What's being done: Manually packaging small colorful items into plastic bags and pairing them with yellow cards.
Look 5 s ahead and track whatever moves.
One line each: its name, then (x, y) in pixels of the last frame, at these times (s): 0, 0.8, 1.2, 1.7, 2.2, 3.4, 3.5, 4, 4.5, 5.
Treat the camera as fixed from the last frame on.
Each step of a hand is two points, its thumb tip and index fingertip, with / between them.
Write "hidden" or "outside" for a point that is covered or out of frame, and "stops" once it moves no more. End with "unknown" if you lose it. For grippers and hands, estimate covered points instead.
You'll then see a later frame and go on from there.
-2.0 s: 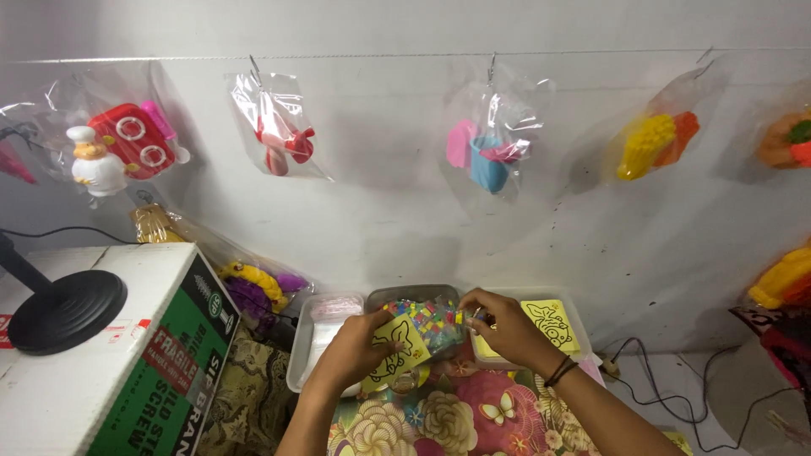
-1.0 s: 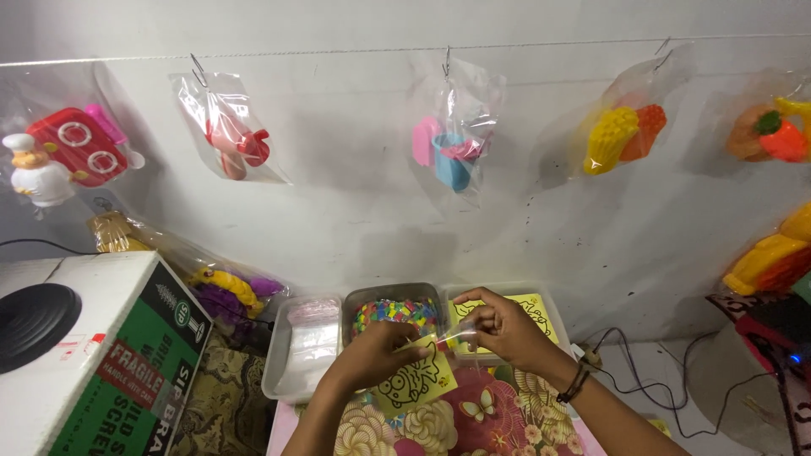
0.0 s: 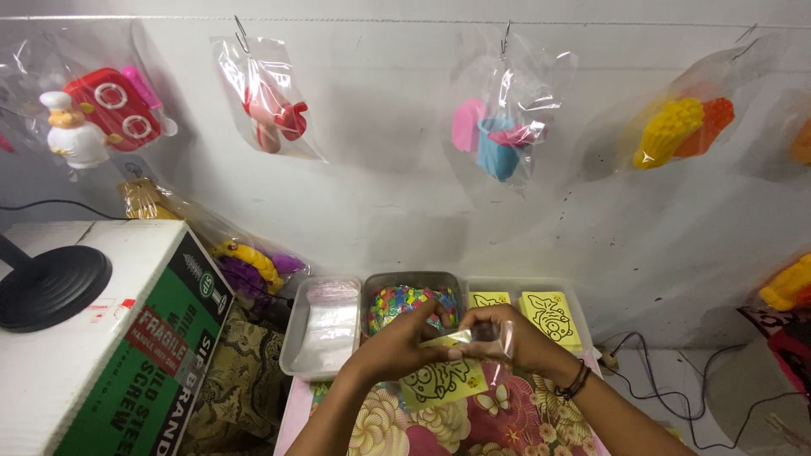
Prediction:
clear plastic bag with yellow fish card and colorful pieces: (444, 370) (450, 361) (447, 361) (405, 337) (361, 334) (379, 338) (379, 337) (384, 333) (393, 328) (412, 330)
left hand: (456, 357)/(444, 322) (440, 353)/(434, 343) (438, 354)/(432, 324) (395, 332)/(386, 319) (347, 332)/(342, 323) (369, 334)/(355, 325) (370, 334)/(355, 326) (371, 330)/(364, 315) (378, 328)/(373, 312) (396, 328)/(393, 313)
right hand: (458, 358)/(465, 349) (458, 342)/(466, 345) (449, 343)/(462, 344) (433, 321)/(444, 336) (414, 379)/(402, 361) (409, 382)/(405, 377) (412, 380)/(407, 376) (414, 370)/(418, 369) (436, 362)/(438, 364) (467, 389)/(464, 389)

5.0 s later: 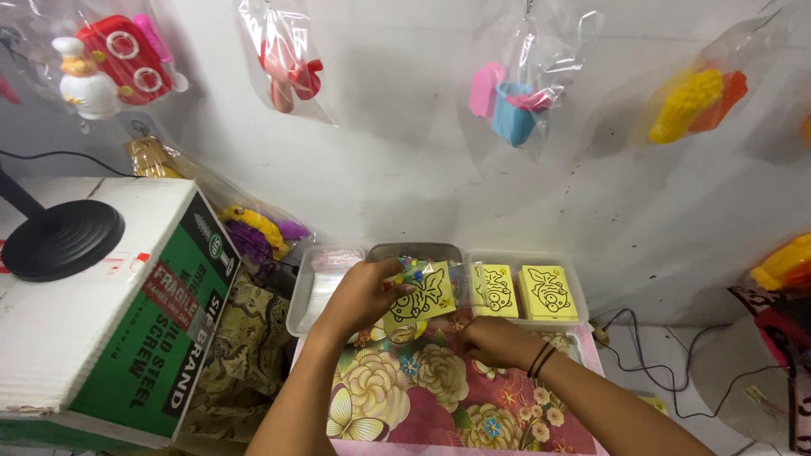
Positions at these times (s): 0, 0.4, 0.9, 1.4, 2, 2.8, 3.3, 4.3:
right hand: (470, 355)/(467, 356) (469, 352)/(466, 354) (467, 344)/(456, 344) (468, 351)/(473, 353) (478, 353)/(470, 349) (453, 342)/(450, 347) (454, 343)/(457, 340) (454, 344)/(461, 346)

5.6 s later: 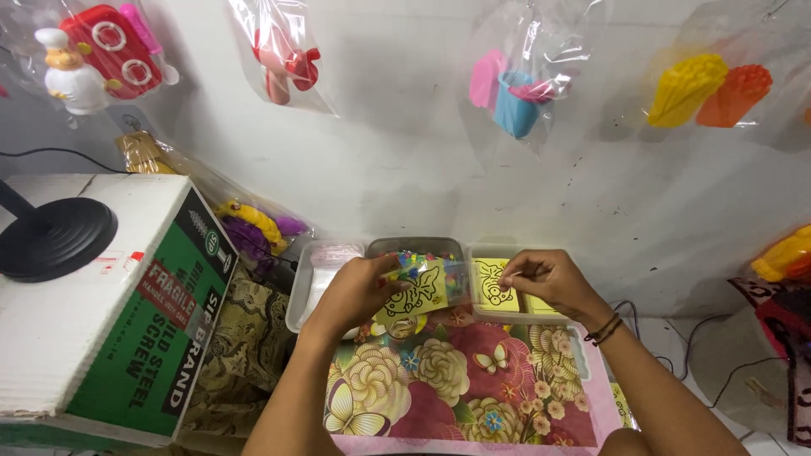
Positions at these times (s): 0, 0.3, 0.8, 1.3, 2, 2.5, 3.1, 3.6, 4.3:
clear plastic bag with yellow fish card and colorful pieces: (416, 290) (426, 296) (438, 306) (447, 313) (446, 312) (449, 281) (461, 292) (463, 312) (459, 297)
left hand: (401, 289)/(400, 272) (412, 292)/(408, 281) (426, 300)/(422, 291) (434, 303)/(430, 301) (435, 303)/(428, 300) (431, 280)/(423, 276) (441, 304)/(434, 292) (439, 284)/(436, 283) (423, 271)/(418, 265)
right hand: (510, 280)/(502, 272) (503, 282)/(501, 274) (484, 302)/(481, 293) (468, 321)/(466, 310) (470, 312)/(459, 266) (498, 266)/(515, 205) (495, 261)/(536, 199) (484, 275)/(499, 216) (488, 271)/(484, 241)

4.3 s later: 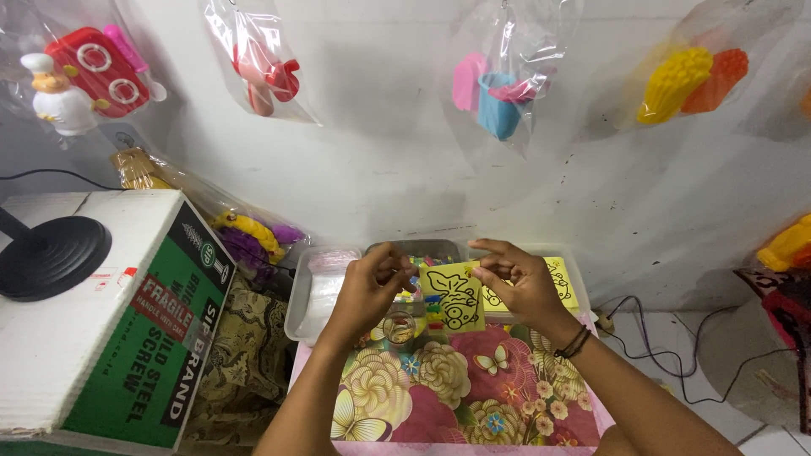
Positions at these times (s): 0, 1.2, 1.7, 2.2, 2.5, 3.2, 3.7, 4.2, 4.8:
clear plastic bag with yellow fish card and colorful pieces: (450, 298) (447, 305) (450, 311) (454, 298) (462, 271) (433, 323) (449, 336) (438, 334) (438, 329)
left hand: (413, 274)/(407, 268) (406, 278)/(407, 282) (401, 280)/(402, 290) (436, 283)/(445, 286) (444, 279)/(451, 280) (410, 300)/(430, 291) (434, 324)/(439, 310) (420, 312)/(429, 310) (418, 311)/(432, 305)
right hand: (477, 271)/(473, 241) (469, 277)/(472, 281) (474, 277)/(473, 280) (476, 283)/(478, 287) (445, 300)/(449, 295) (458, 294)/(458, 286) (455, 314)/(462, 317) (462, 306)/(459, 310) (466, 299)/(463, 308)

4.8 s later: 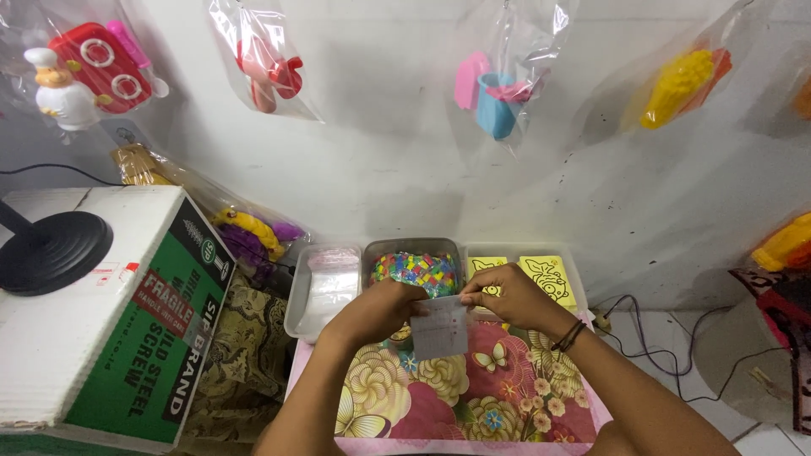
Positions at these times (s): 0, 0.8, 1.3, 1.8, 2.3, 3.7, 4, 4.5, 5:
clear plastic bag with yellow fish card and colorful pieces: (438, 327) (454, 297) (446, 289) (451, 291) (450, 298) (484, 308) (482, 316) (473, 294) (458, 285)
left hand: (420, 308)/(433, 303) (439, 298)/(444, 281) (425, 290)/(434, 279) (421, 281)/(434, 267) (419, 286)/(434, 276) (449, 309)/(445, 288) (443, 316)/(442, 295) (460, 323)/(453, 275) (453, 305)/(435, 252)
right hand: (467, 297)/(464, 306) (476, 284)/(469, 289) (463, 290)/(447, 280) (477, 275)/(477, 238) (482, 280)/(479, 283) (514, 280)/(513, 274) (514, 300)/(510, 289) (507, 282)/(506, 283) (491, 277)/(488, 275)

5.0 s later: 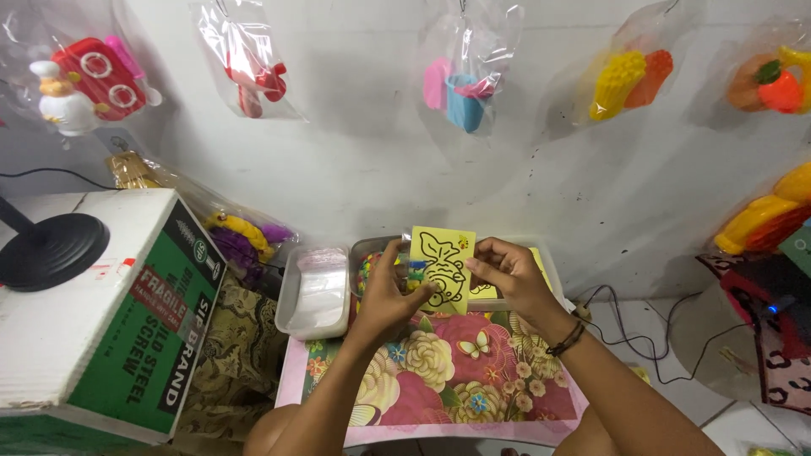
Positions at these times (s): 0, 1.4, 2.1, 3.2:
clear plastic bag with yellow fish card and colorful pieces: (440, 270) (446, 267) (591, 250) outside
left hand: (435, 288)/(418, 240) (445, 266)/(433, 262) (446, 310)/(447, 304) (378, 353)/(376, 339)
right hand: (470, 262)/(468, 260) (468, 250)/(475, 262) (622, 225)/(634, 250) outside

